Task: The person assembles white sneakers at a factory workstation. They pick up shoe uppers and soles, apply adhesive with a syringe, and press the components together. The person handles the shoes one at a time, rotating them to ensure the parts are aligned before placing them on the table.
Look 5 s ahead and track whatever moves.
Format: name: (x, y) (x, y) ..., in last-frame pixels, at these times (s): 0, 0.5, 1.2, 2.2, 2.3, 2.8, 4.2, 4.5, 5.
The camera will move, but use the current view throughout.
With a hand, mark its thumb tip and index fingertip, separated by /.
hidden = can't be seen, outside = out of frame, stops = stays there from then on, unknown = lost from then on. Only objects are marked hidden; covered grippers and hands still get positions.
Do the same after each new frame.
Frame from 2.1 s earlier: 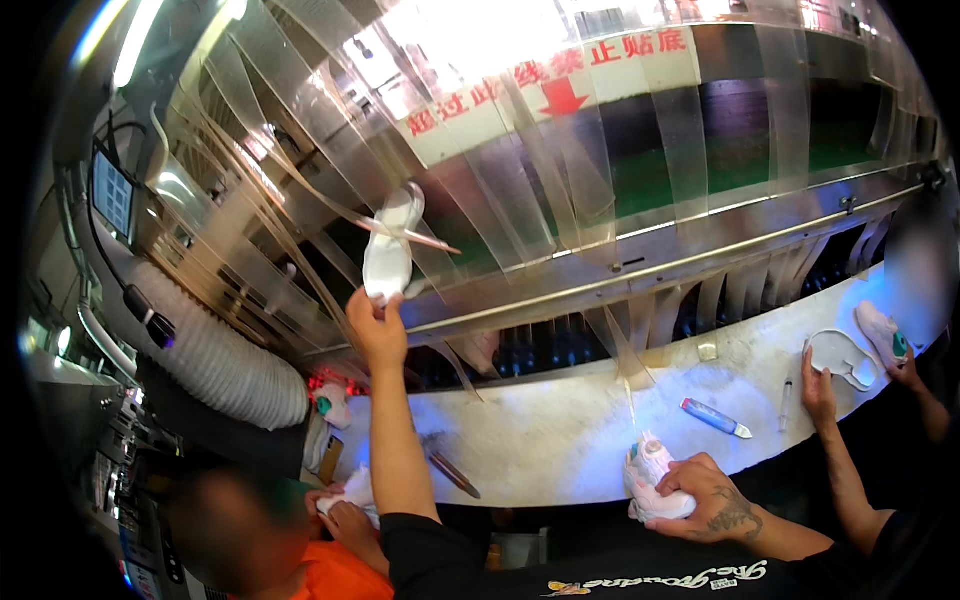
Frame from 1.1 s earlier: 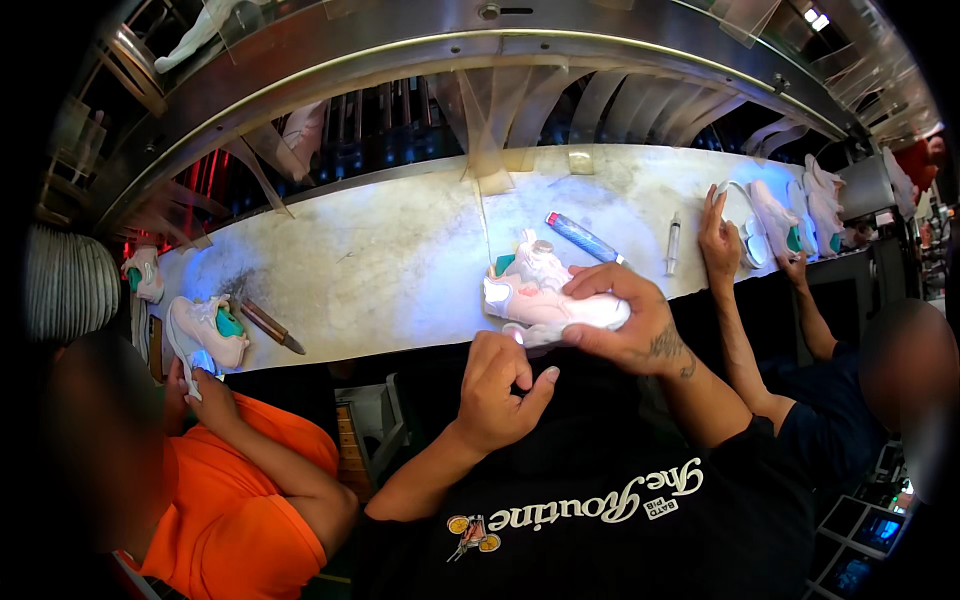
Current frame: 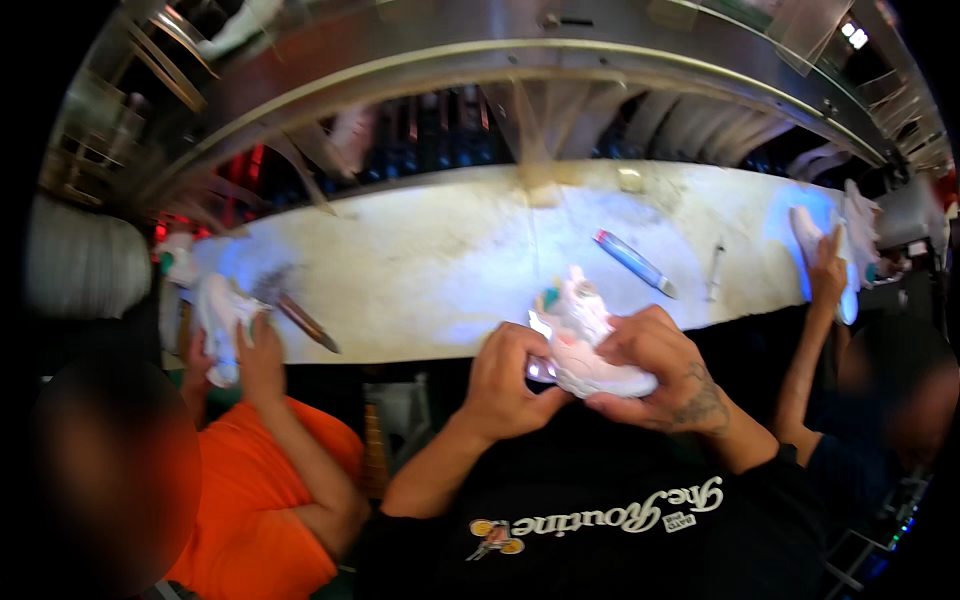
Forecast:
white sneaker upper on a green last: (582, 337) (577, 321) (583, 343) (575, 354) (579, 354) (594, 339) (593, 340) (586, 346) (600, 364)
white sneaker sole with wiring cavity: (558, 375) (563, 380) (569, 388) (566, 405) (569, 405) (589, 383) (589, 385) (559, 382) (507, 358)
left hand: (562, 382)/(542, 357) (556, 367)/(534, 358) (566, 390)/(552, 379) (555, 397)/(551, 381) (555, 396)/(553, 380) (576, 386)/(565, 371) (602, 394)/(608, 382) (534, 385)/(501, 358) (497, 392)/(457, 316)
right hand: (590, 404)/(603, 357) (586, 378)/(594, 339) (600, 402)/(611, 359) (604, 420)/(617, 379) (603, 420)/(617, 379) (628, 388)/(633, 347) (614, 388)/(626, 328) (605, 418)/(618, 335) (585, 387)/(589, 305)

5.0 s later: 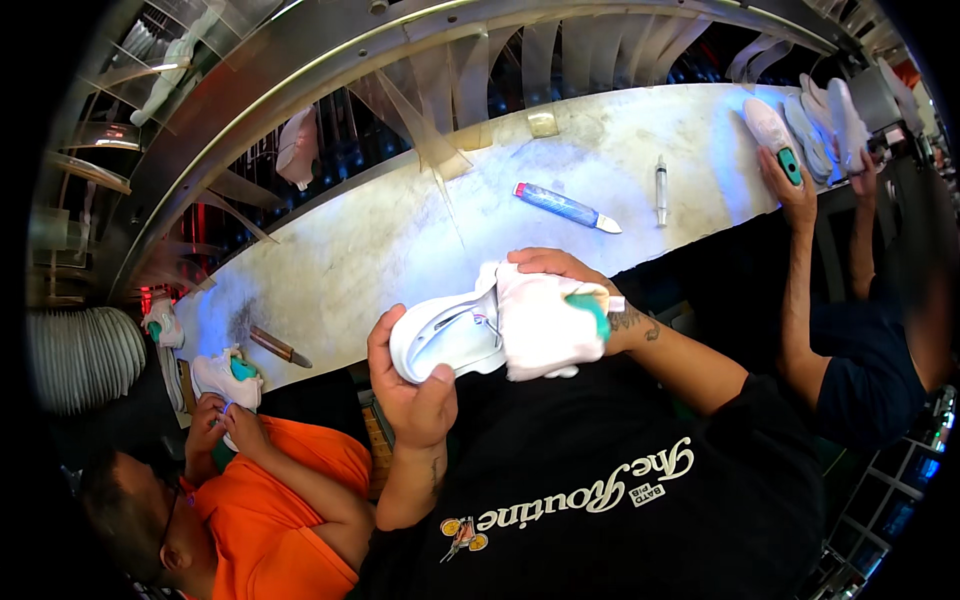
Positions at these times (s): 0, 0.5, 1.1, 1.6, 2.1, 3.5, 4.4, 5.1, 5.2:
white sneaker upper on a green last: (547, 321) (577, 336) (569, 336) (554, 323) (420, 307) (454, 250) (538, 253) (500, 247) (500, 248)
white sneaker sole with wiring cavity: (447, 333) (459, 323) (459, 324) (453, 315) (422, 341) (445, 301) (471, 266) (470, 272) (470, 275)
left hand: (442, 368)/(393, 302) (423, 350)/(405, 286) (425, 351)/(410, 293) (424, 347)/(403, 291) (396, 347)/(375, 306) (439, 294)/(393, 250) (467, 282)/(434, 254) (484, 316)/(488, 300) (488, 316)/(488, 303)
right hand: (538, 347)/(521, 263) (555, 348)/(546, 272) (554, 351)/(545, 271) (546, 337)/(537, 265) (463, 323)/(459, 261) (500, 286)/(501, 199) (534, 258)/(532, 226) (518, 314)/(514, 300) (517, 320)/(514, 307)

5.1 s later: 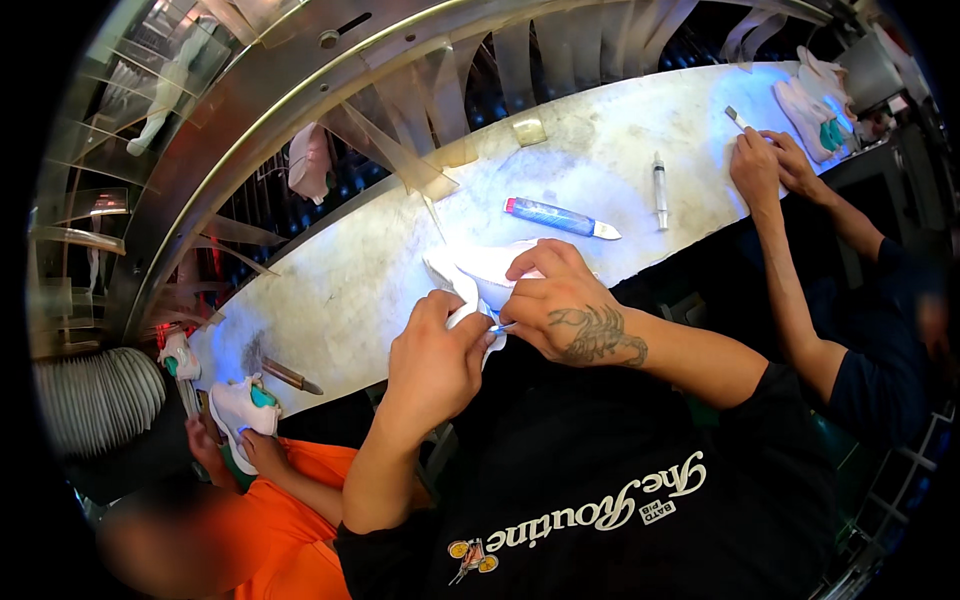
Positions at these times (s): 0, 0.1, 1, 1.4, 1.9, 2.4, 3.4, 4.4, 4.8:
white sneaker upper on a green last: (492, 268) (493, 270) (486, 237) (487, 242) (494, 262) (500, 265) (451, 302) (484, 264) (486, 267)
white sneaker sole with wiring cavity: (463, 297) (464, 300) (461, 295) (464, 303) (449, 292) (438, 286) (431, 357) (459, 326) (446, 321)
adhesive syringe: (658, 192) (658, 192) (658, 192) (658, 192) (658, 192) (658, 192) hidden (532, 334) (490, 333)
left hand: (482, 340)/(485, 323) (485, 340)/(485, 327) (467, 328)/(467, 320) (478, 342)/(469, 317) (438, 326)/(431, 297) (418, 325)/(406, 287) (424, 319)/(402, 301) (445, 292)/(410, 277) (460, 357)/(429, 325)
right hand: (516, 335)/(510, 322) (516, 341)/(512, 328) (528, 322)/(524, 316) (530, 328)/(506, 303) (516, 331)/(507, 229) (518, 329)/(503, 226) (500, 345)/(448, 269) (544, 371)/(537, 349) (487, 369)/(495, 358)

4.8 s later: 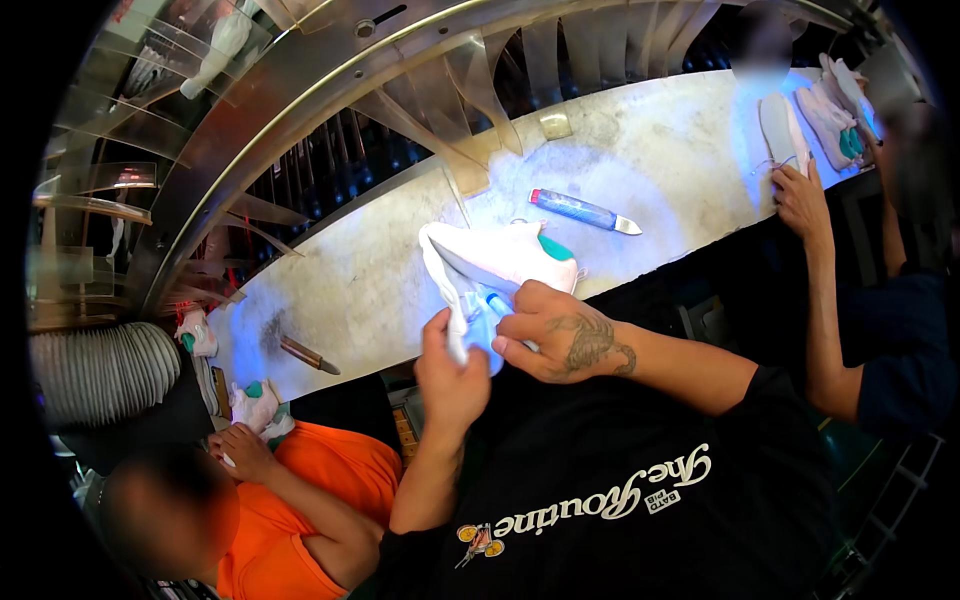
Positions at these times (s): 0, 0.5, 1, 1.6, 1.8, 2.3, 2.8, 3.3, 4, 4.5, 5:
white sneaker upper on a green last: (507, 256) (477, 267) (472, 271) (471, 274) (475, 272) (455, 272) (452, 261) (453, 253) (469, 247) (483, 244) (483, 248)
white sneaker sole with wiring cavity: (465, 307) (428, 335) (422, 340) (411, 348) (398, 362) (403, 327) (380, 314) (394, 345) (423, 364) (450, 387) (477, 391)
adhesive syringe: (507, 318) (486, 316) (471, 319) (465, 324) (466, 319) (419, 350) (427, 328) (413, 326) (432, 314) (474, 321) (471, 353)
left hand: (477, 343)/(447, 310) (416, 368)/(404, 326) (410, 377)/(399, 337) (393, 390)/(383, 355) (375, 403)/(366, 372) (402, 349)/(356, 304) (376, 283)/(352, 273) (396, 300)/(384, 285) (425, 336)/(415, 309) (460, 354)/(447, 328) (464, 342)/(463, 328)
right hand: (502, 355)/(511, 345) (478, 356)/(500, 347) (478, 354)/(502, 347) (484, 350)/(513, 345) (490, 336)/(508, 336) (456, 372)/(456, 366) (453, 355)/(455, 345) (430, 349)/(451, 340) (455, 319)/(482, 325) (500, 324)/(531, 326) (492, 372)/(512, 371)

